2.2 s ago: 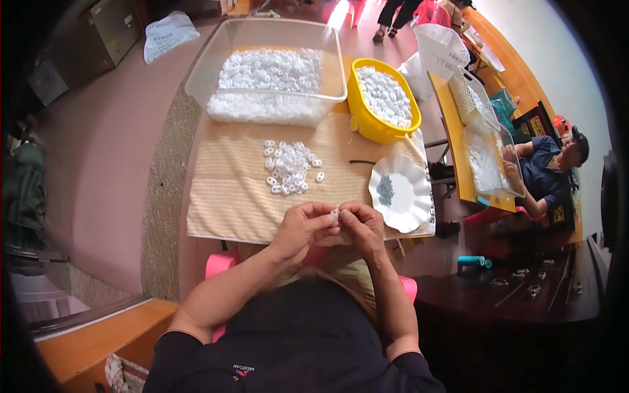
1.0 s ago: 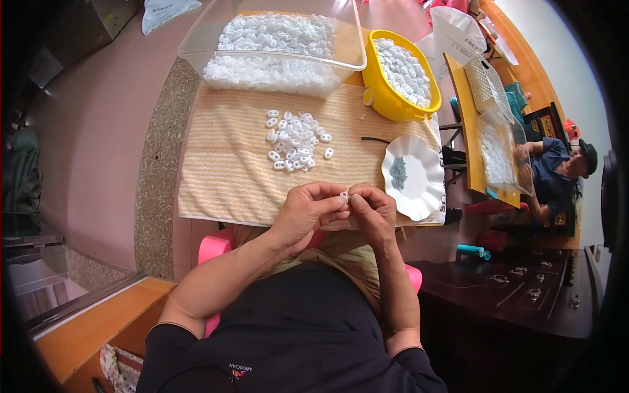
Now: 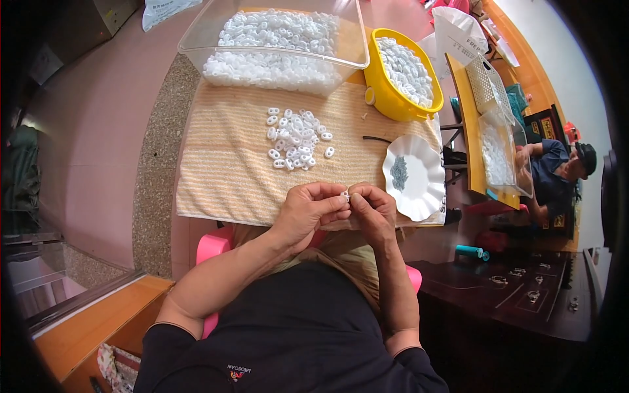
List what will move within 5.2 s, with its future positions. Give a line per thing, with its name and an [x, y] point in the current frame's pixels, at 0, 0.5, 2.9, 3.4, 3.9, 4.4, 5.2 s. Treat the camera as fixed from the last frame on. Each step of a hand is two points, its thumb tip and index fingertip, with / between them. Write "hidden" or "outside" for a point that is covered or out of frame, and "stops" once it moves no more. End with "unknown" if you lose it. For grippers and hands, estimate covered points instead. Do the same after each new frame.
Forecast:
small white plastic cord-lock insert: [345, 196] [345, 196] [345, 198] [343, 197] [343, 196] [340, 191] [336, 182]
left hand: [341, 198]/[344, 191] [341, 199]/[344, 191] [342, 199]/[344, 194] [342, 199]/[344, 193] [341, 199]/[343, 193] [337, 192]/[339, 186] [332, 185]/[334, 178]
right hand: [354, 195]/[350, 196] [351, 197]/[348, 199] [353, 196]/[348, 196] [352, 196]/[347, 198] [350, 196]/[346, 197] [360, 175]/[354, 174] [334, 162]/[340, 155]

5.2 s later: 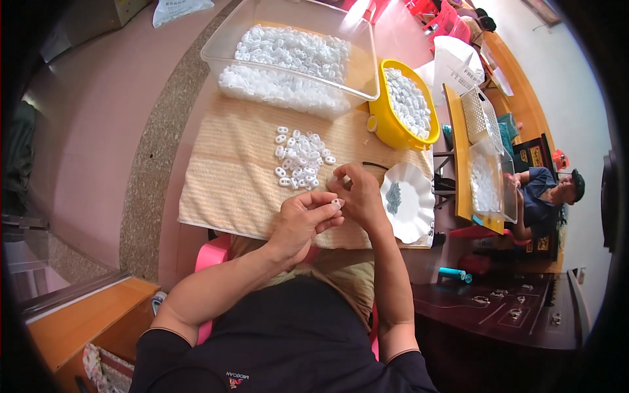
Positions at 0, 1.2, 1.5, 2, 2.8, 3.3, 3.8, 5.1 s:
right hand: [335, 184]/[340, 178] [347, 194]/[348, 185] [345, 192]/[345, 188] [343, 198]/[346, 194] [346, 194]/[343, 184] [346, 199]/[344, 185] [345, 208]/[342, 193] [344, 213]/[339, 198]

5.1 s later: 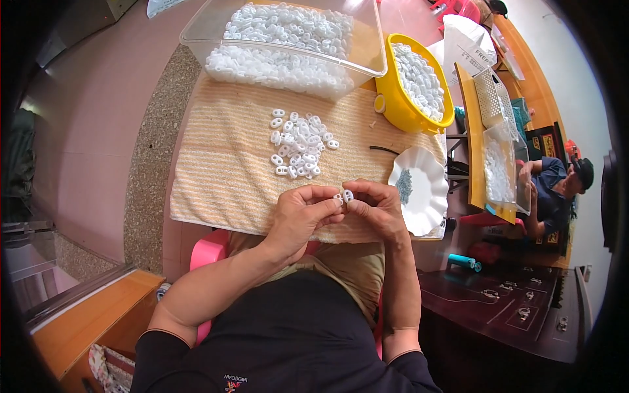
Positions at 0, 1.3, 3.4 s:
right hand: [349, 204]/[344, 187] [353, 209]/[346, 191] [336, 154]/[341, 147]

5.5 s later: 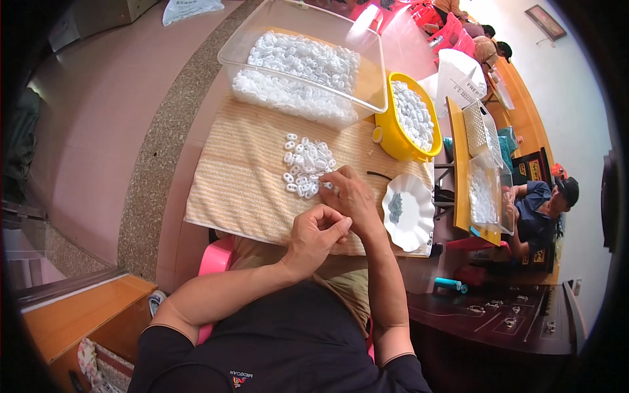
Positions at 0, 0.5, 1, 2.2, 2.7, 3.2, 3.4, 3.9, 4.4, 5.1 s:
small white plastic cord-lock insert: hidden hidden [333, 204] [341, 216] [342, 216] [343, 215] [343, 216] [344, 217] stops
left hand: [349, 220]/[344, 222] [347, 219]/[343, 221] [331, 201]/[328, 197] [336, 212]/[336, 211] unknown
right hand: [326, 191]/[326, 180] [328, 188]/[329, 179] [338, 196]/[336, 195] [404, 229]/[408, 218] [399, 223]/[401, 214] [400, 225]/[400, 220] [402, 228]/[402, 220] [405, 230]/[404, 226] [407, 228]/[407, 225] [411, 222]/[411, 221]

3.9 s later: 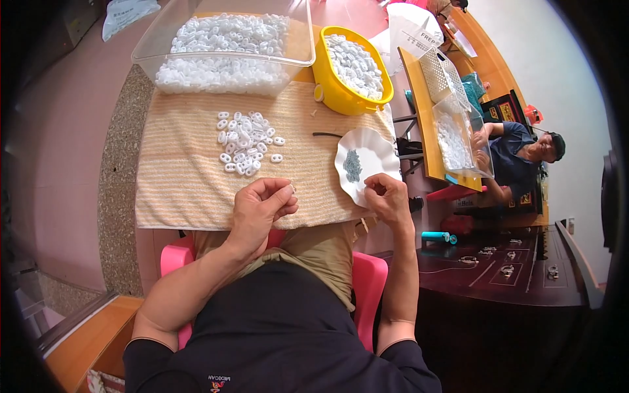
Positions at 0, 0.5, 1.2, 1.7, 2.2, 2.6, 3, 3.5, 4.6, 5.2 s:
small white plastic cord-lock insert: [292, 187] [292, 188] [297, 191] hidden hidden hidden hidden hidden [303, 194] [304, 196]
tiny metal spring: [366, 185] [368, 182] [373, 177] [342, 188] [315, 203] hidden hidden hidden hidden [308, 191]
right hand: [370, 189]/[368, 184] [372, 187]/[371, 183] [375, 179]/[375, 178] [346, 191]/[344, 189] [319, 206]/[317, 203] [314, 202]/[314, 201] [311, 204]/[312, 204] [310, 202]/[310, 201] [307, 204]/[307, 194] [313, 193]/[311, 191]

